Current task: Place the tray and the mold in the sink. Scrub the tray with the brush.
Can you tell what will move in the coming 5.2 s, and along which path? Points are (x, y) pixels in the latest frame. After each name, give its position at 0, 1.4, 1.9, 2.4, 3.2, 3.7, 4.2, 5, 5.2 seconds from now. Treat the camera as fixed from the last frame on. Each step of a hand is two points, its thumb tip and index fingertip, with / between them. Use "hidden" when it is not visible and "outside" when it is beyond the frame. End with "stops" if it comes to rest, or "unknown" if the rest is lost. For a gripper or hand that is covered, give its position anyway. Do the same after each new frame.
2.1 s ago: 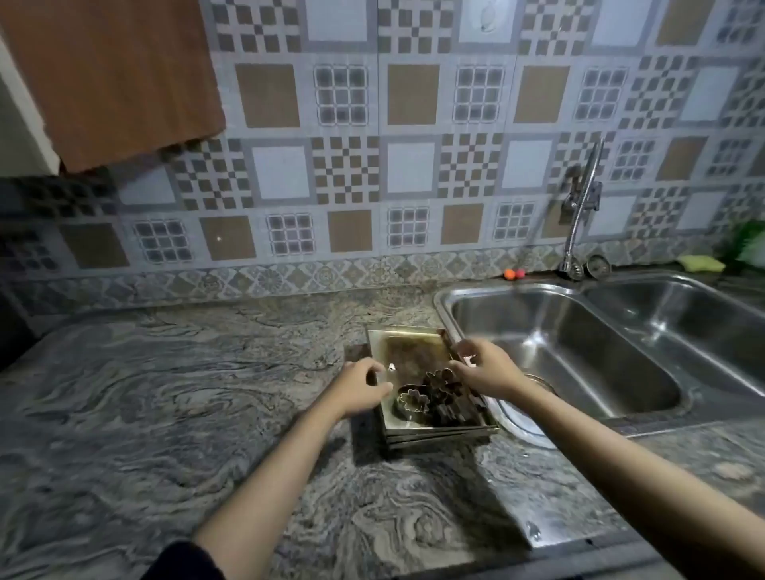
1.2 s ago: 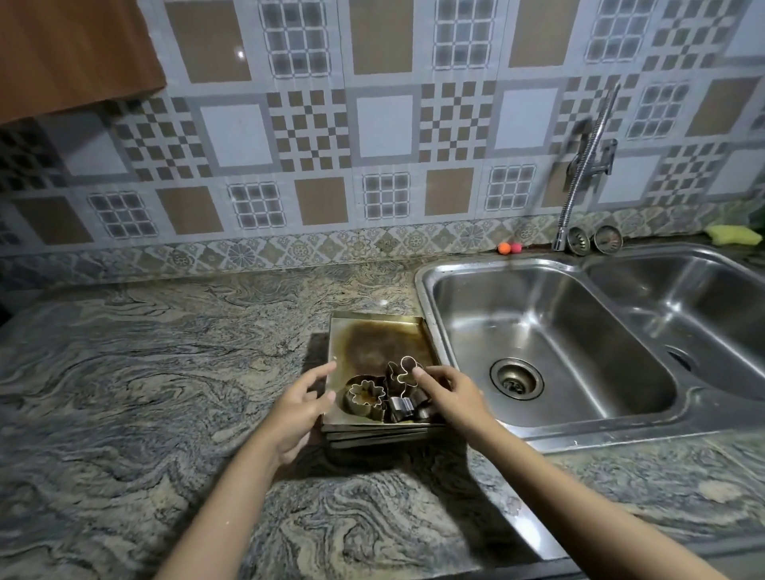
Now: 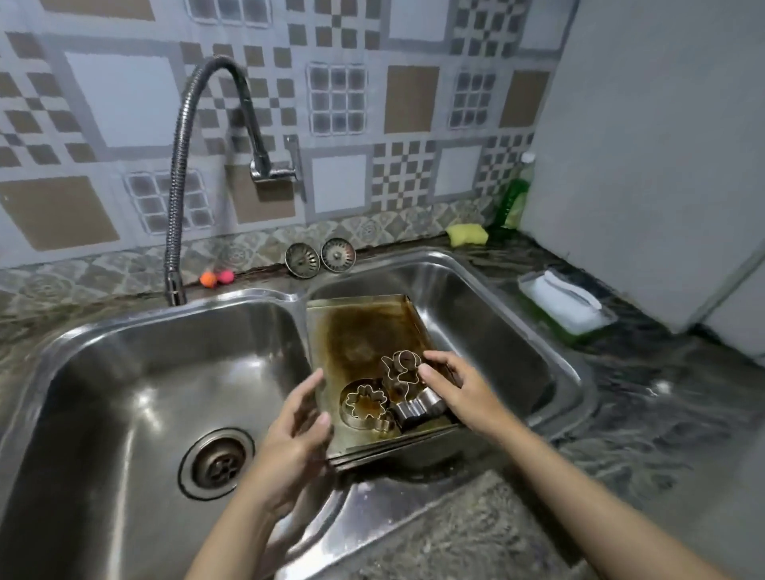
stained golden baking tray: (377, 371) (412, 361) (413, 361) (413, 361) (413, 361) (413, 361) (413, 362) (422, 333) (424, 326)
flower-shaped metal cookie molds: (365, 407) (414, 386) (417, 386) (419, 385) (421, 384) (422, 382) (438, 427) stops
bunch of metal cookie molds: (410, 385) (434, 374) (429, 381) (439, 377) (471, 421) stops
left hand: (334, 418)/(328, 372) (394, 391)/(394, 366) (431, 392)/(408, 358) (430, 393)/(413, 360) (441, 406)/(431, 380) (427, 388)/(418, 360) (426, 390)/(402, 371) (405, 347)/(407, 327) (410, 339)/(411, 318)
right hand: (418, 367)/(417, 354) (430, 353)/(437, 336) (452, 392)/(413, 351) (453, 389)/(431, 352) (491, 427)/(472, 406) (473, 392)/(458, 378) (466, 385)/(457, 370) (538, 282)/(536, 267) (559, 285)/(557, 268)

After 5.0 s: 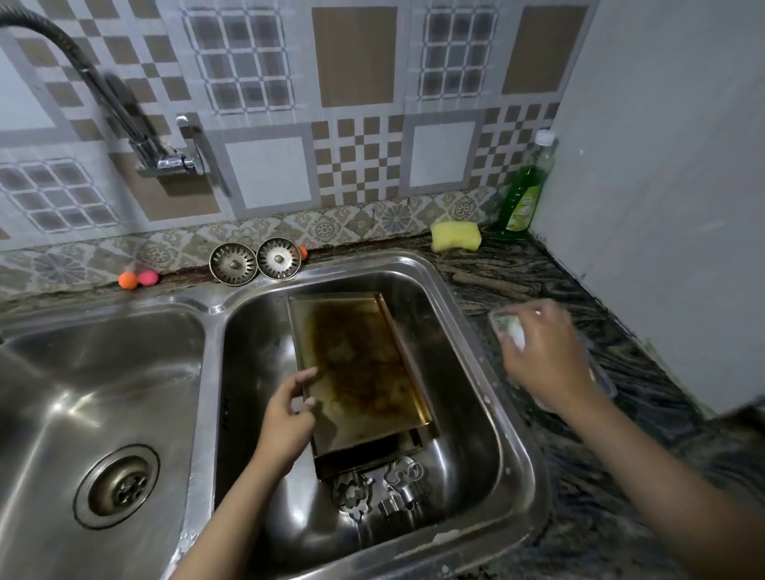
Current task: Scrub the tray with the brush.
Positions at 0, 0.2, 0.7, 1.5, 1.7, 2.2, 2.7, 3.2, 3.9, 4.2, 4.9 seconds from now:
stained golden baking tray: (359, 368) (358, 363) (357, 356) (349, 390) (350, 386) (298, 369) (313, 380) (296, 347) (328, 360) (353, 371) (319, 368)
white scrub brush with green bristles: (528, 343) (541, 349) (500, 309) (324, 354) (307, 360) (306, 393) (315, 366) (335, 342) (334, 309) (311, 350) (312, 411)
left hand: (313, 398)/(320, 371) (312, 393)/(320, 365) (305, 380)/(310, 351) (266, 409)/(281, 392) (272, 403)/(287, 388) (224, 394)/(235, 378) (238, 402)/(249, 391) (211, 375)/(227, 362) (242, 383)/(254, 375) (278, 388)/(292, 382) (254, 407)/(268, 397)
right hand: (504, 335)/(509, 310) (542, 336)/(547, 309) (512, 294)/(506, 269) (321, 367)/(335, 316) (303, 363)/(324, 315) (308, 393)/(324, 347) (315, 364)/(337, 322) (334, 338)/(355, 300) (324, 305)/(345, 273) (304, 352)/(313, 307) (301, 425)/(308, 369)

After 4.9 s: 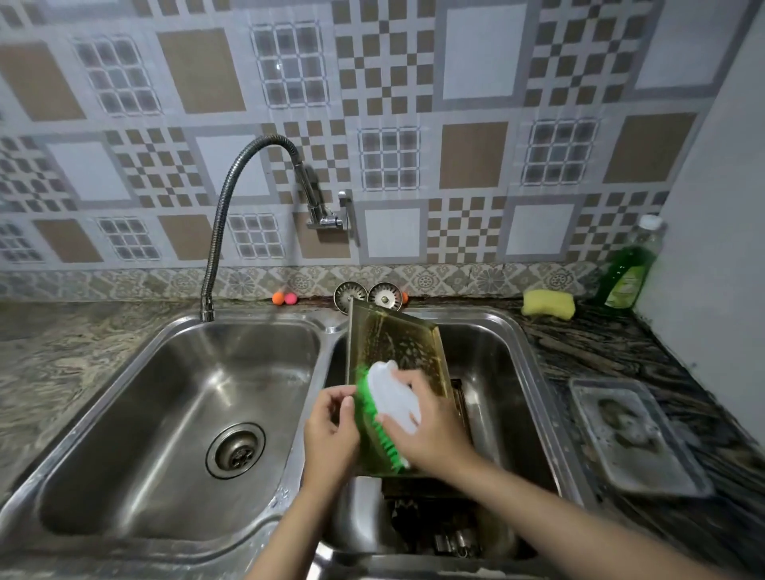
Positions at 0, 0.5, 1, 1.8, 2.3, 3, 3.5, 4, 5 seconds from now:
stained golden baking tray: (399, 389) (378, 388) (366, 364) (417, 386) (393, 398) (415, 404) (407, 392) (369, 353) (388, 369)
white scrub brush with green bristles: (390, 407) (419, 380) (430, 358) (463, 352) (424, 380) (416, 319) (412, 336) (439, 382) (415, 307)
left hand: (347, 399)/(359, 393) (333, 389)/(344, 384) (315, 377)/(322, 369) (380, 365)/(391, 363) (397, 364)/(412, 358) (381, 393)/(383, 362) (377, 382)/(378, 354) (350, 354)/(340, 330) (363, 368)/(360, 342)
right hand: (379, 417)/(392, 378) (409, 380)/(430, 351) (417, 360)/(435, 317) (440, 380)/(430, 364) (413, 380)/(421, 345) (402, 311)/(425, 265) (399, 333)/(419, 282) (425, 373)/(456, 336) (399, 290)/(428, 267)

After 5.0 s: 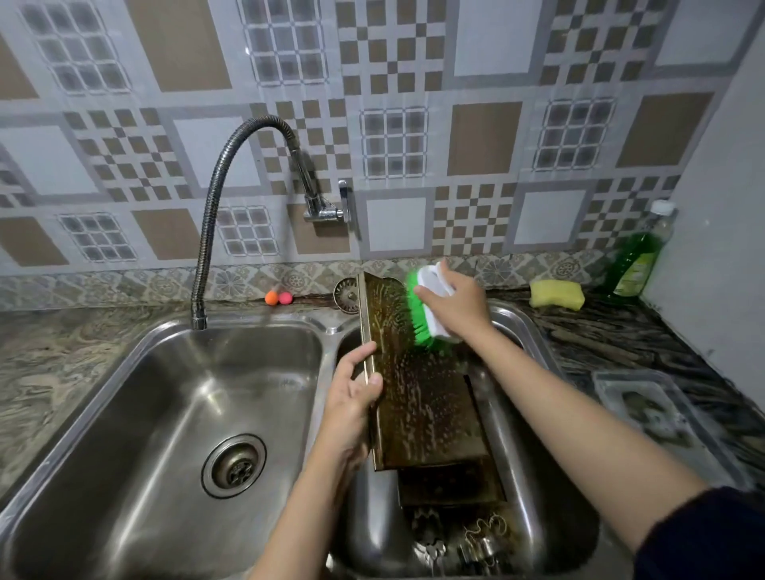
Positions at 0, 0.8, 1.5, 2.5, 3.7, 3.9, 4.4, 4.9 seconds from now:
stained golden baking tray: (418, 377) (405, 384) (398, 408) (221, 429) (242, 448) stops
dark stained baking tray: (449, 481) (449, 481) (449, 481) (449, 481) (464, 411) (494, 407) (622, 381) (612, 414)
white scrub brush with green bristles: (430, 304) (414, 388) (454, 327) (438, 407) (524, 451) (561, 426) (654, 423) (577, 399)
left hand: (390, 377)/(379, 347) (386, 381)/(378, 356) (417, 402)/(413, 359) (161, 441)/(179, 420) (411, 436)/(411, 425) (421, 421)/(425, 402) (455, 394)/(458, 371) (427, 419)/(437, 399)
right hand: (415, 286)/(442, 261) (405, 377)/(424, 332) (417, 348)/(412, 326) (429, 393)/(438, 357) (517, 435)/(524, 399) (549, 416)/(559, 372) (638, 417)/(642, 377) (567, 395)/(582, 343)

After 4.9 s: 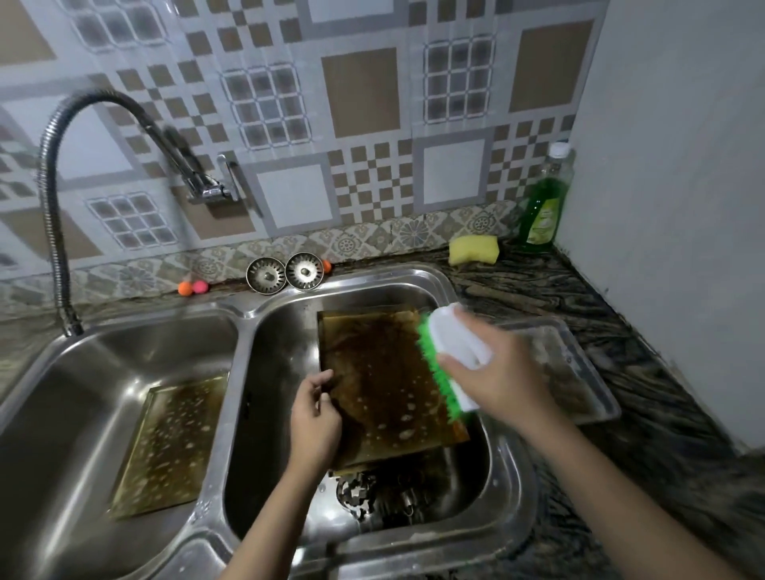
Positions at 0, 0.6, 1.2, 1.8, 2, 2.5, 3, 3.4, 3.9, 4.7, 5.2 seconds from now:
dark stained baking tray: (385, 385) (354, 402) (364, 394) (323, 369) (294, 339) (289, 332) (298, 330) (277, 328) (306, 330) (287, 350) (342, 366)
white scrub brush with green bristles: (452, 358) (332, 359) (318, 366) (360, 330) (333, 372) (297, 360) (279, 359) (309, 337) (263, 350) (356, 304) (372, 323)
left hand: (325, 394)/(335, 372) (270, 409)/(278, 397) (290, 391)/(298, 380) (253, 376)/(264, 361) (237, 358)/(243, 342) (240, 363)/(235, 351) (258, 367)/(250, 356) (244, 366)/(233, 353) (260, 366)/(251, 354) (222, 396)/(217, 378) (267, 386)/(276, 376)
right hand: (441, 355)/(457, 301) (324, 364)/(330, 319) (308, 372)/(318, 322) (346, 329)/(367, 293) (323, 378)/(337, 335) (290, 376)/(292, 325) (268, 365)/(280, 318) (298, 343)/(311, 293) (253, 358)/(263, 308) (335, 339)/(332, 293) (366, 356)/(349, 332)

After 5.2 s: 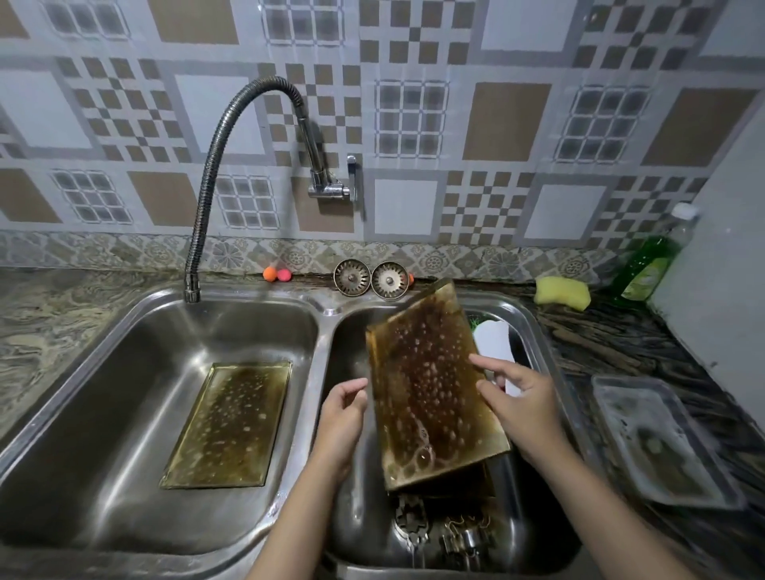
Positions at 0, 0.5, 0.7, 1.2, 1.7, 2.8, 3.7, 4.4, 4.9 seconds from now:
dark stained baking tray: (433, 385) (424, 431) (435, 421) (442, 409) (413, 378) (390, 351) (398, 371) (395, 382) (385, 373)
white scrub brush with green bristles: (494, 352) (452, 383) (451, 377) (457, 308) (427, 364) (376, 365) (414, 348) (454, 344) (440, 388)
left hand: (363, 390)/(372, 382) (436, 365)/(438, 358) (415, 403)/(412, 371) (413, 418)/(408, 376) (390, 392)/(383, 353) (363, 368)/(355, 331) (368, 385)/(363, 353) (360, 383)/(353, 359) (363, 374)/(367, 347)
right hand: (479, 383)/(470, 356) (437, 389)/(449, 355) (439, 376)/(460, 327) (444, 301)/(472, 264) (414, 365)/(442, 318) (361, 368)/(384, 311) (403, 345)/(432, 306) (441, 330)/(469, 305) (424, 395)/(434, 351)

